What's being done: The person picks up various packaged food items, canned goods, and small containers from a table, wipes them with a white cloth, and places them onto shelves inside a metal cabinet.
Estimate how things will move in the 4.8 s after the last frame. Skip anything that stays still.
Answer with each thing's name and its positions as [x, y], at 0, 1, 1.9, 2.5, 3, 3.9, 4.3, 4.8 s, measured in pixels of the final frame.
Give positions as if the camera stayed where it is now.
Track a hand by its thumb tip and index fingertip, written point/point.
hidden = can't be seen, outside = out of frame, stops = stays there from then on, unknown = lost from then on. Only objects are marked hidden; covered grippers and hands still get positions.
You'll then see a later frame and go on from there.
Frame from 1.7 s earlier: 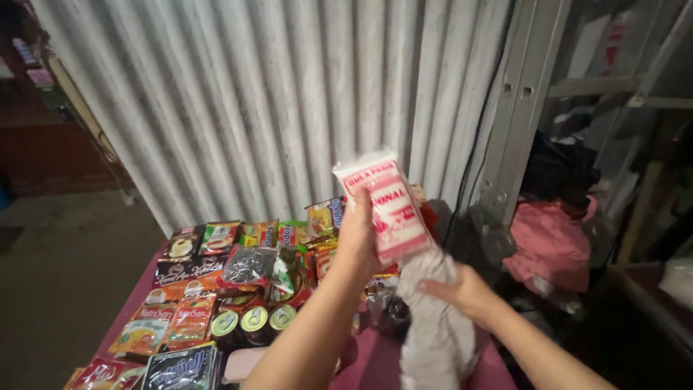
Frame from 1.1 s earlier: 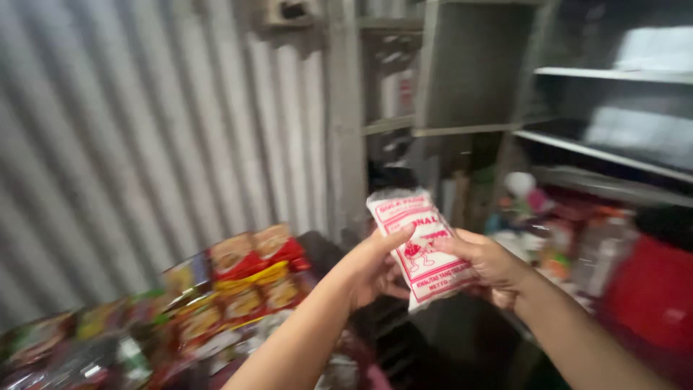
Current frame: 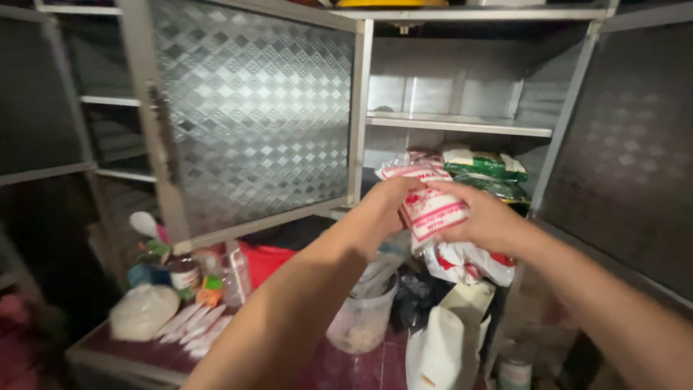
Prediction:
white and red sugar bag: [427, 202] [431, 154] [428, 154] hidden hidden hidden hidden hidden
left hand: [422, 181]/[429, 181] [446, 133]/[444, 138] [438, 188]/[436, 184] [163, 343]/[177, 319] unknown
right hand: [437, 240]/[429, 185] [426, 158]/[439, 144] [448, 178]/[441, 162] [227, 294]/[217, 277] outside outside unknown

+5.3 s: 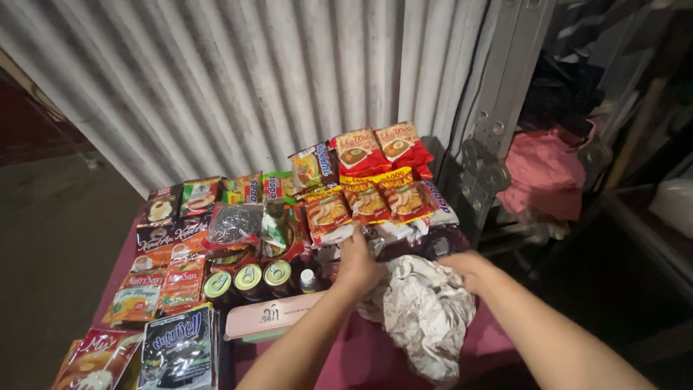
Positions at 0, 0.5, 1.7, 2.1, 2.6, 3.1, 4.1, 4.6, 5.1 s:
black power adapter with cable: [439, 246] [462, 174] outside outside outside outside outside outside outside
small silver foil pouch: [374, 245] [410, 203] hidden hidden hidden hidden hidden hidden hidden
left hand: [385, 266]/[357, 224] [424, 219]/[396, 190] outside outside outside outside outside outside outside
right hand: [436, 261]/[433, 264] [467, 189]/[464, 170] outside outside outside outside outside outside outside

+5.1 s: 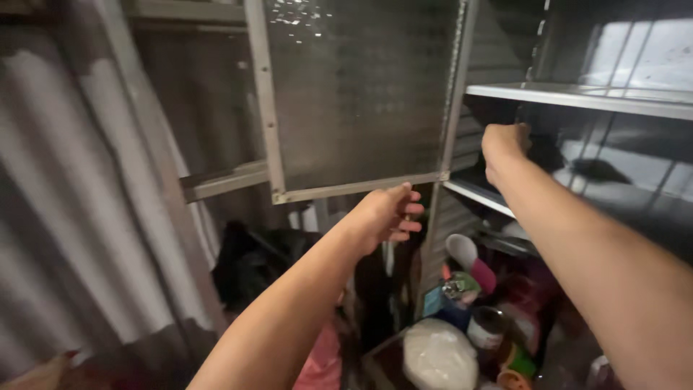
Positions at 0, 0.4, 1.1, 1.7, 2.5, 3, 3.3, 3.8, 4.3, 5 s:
small silver foil pouch: hidden hidden outside outside outside outside outside [438, 194] [523, 158] [489, 146]
left hand: [406, 185]/[418, 199] [274, 264]/[291, 268] outside outside outside outside outside/[61, 382] [363, 289]/[360, 261] [406, 239]/[405, 229] [449, 212]/[451, 208]
right hand: [497, 135]/[512, 131] [352, 189]/[362, 174] outside outside outside outside outside [419, 230]/[436, 205] [502, 184]/[532, 171] [482, 177]/[497, 169]

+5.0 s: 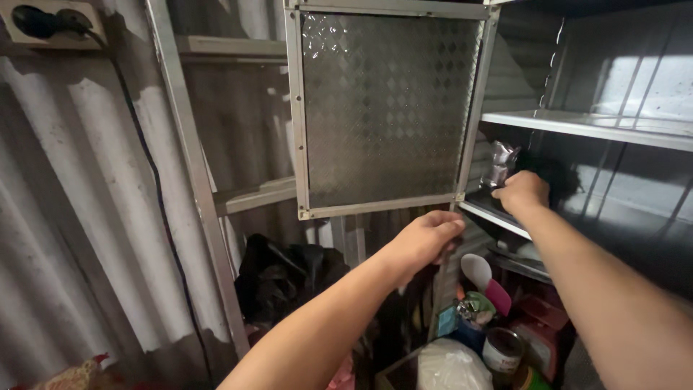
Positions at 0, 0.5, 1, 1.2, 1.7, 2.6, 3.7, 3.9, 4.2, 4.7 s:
small silver foil pouch: [501, 166] [482, 169] stops
left hand: [461, 224]/[464, 221] [391, 226]/[397, 224] [87, 313]/[118, 295] outside outside unknown
right hand: [495, 195]/[509, 188] [450, 173]/[457, 171] [149, 279]/[162, 286] outside outside outside outside unknown

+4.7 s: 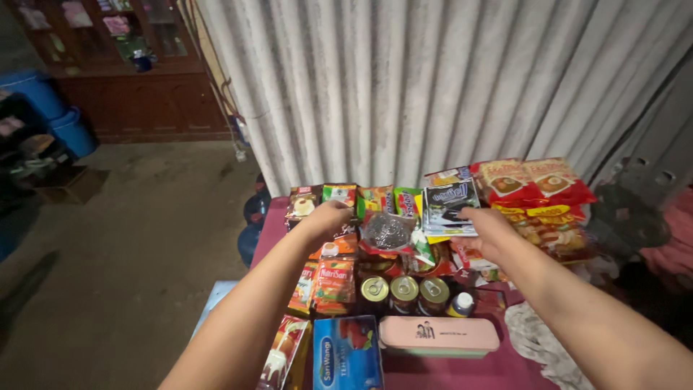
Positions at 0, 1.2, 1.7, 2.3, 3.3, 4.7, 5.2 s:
blue SariWangi tea box: [346, 353] [359, 310] [507, 213] outside outside outside outside
left hand: [350, 213]/[352, 217] [348, 283]/[347, 272] [476, 164]/[460, 160] outside outside outside outside
right hand: [463, 213]/[457, 215] [414, 211]/[423, 201] [537, 195]/[517, 206] outside outside outside outside

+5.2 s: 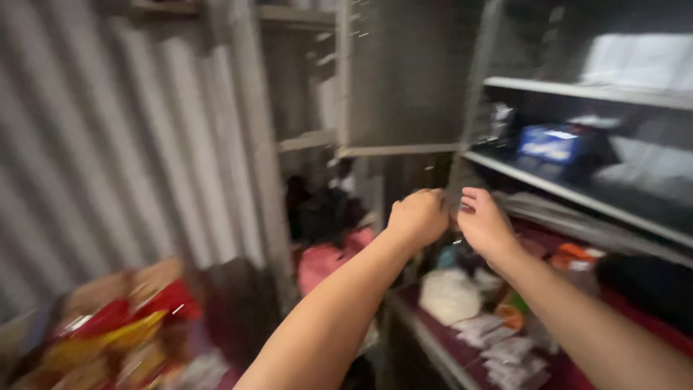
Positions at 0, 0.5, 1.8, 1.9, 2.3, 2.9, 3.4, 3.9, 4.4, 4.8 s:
long pink case: outside outside outside outside outside [180, 176] [531, 156] [604, 157] [574, 143] [571, 146]
left hand: [443, 208]/[442, 201] [250, 273]/[258, 260] outside outside outside [266, 181]/[284, 180] [512, 156]/[535, 174] [542, 182]/[545, 182] [526, 166]/[520, 171] [527, 169]/[522, 171]
right hand: [456, 211]/[467, 192] [299, 275]/[293, 258] outside outside [34, 381]/[62, 374] [237, 234]/[292, 205] [534, 211]/[530, 173] [588, 184]/[593, 169] [566, 165]/[566, 153] [559, 166]/[579, 142]

